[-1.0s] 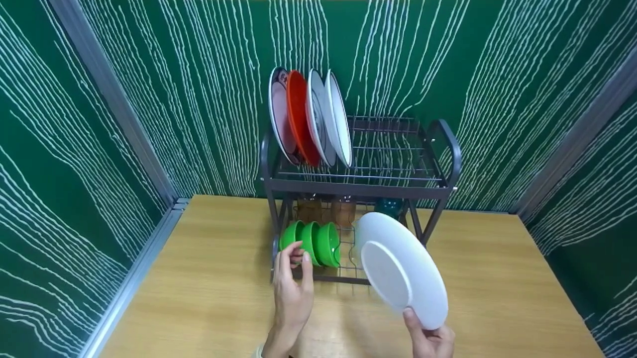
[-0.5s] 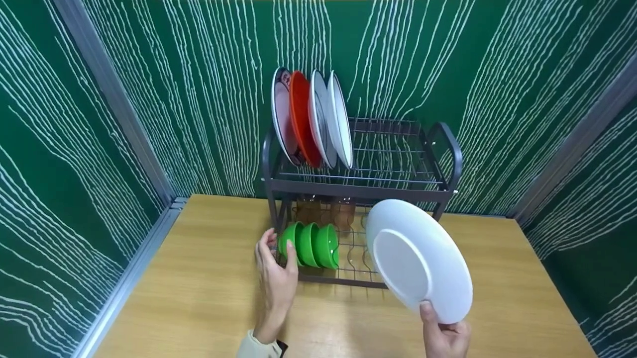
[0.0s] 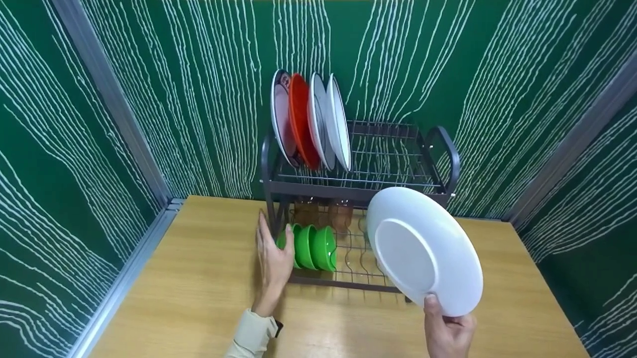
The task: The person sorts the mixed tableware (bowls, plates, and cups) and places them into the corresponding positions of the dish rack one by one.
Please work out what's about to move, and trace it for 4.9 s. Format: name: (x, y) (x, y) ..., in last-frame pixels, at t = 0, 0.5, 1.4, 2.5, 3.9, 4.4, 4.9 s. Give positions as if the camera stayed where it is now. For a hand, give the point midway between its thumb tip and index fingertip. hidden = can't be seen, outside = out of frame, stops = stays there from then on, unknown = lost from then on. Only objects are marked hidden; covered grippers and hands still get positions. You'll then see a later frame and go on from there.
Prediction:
white plate: (424, 251) (432, 235) (433, 205) (427, 164) (399, 129) (388, 123) (378, 122)
right hand: (443, 284) (452, 269) (451, 239) (443, 194) (411, 151) (397, 137) (389, 136)

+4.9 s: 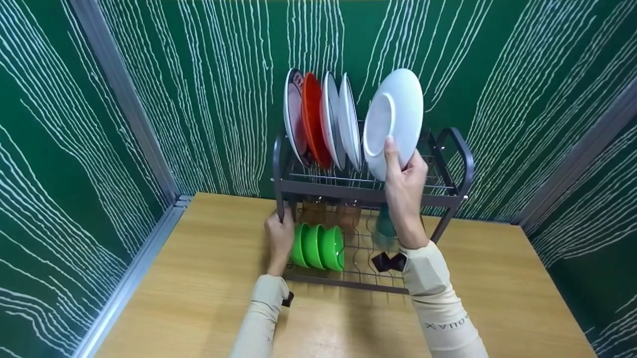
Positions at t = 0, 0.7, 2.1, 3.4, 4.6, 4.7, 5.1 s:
white plate: (393, 123) (386, 123) (366, 114) (370, 123) stops
right hand: (403, 137) (395, 134) (374, 130) (392, 141) (420, 186) (422, 191) (431, 211)

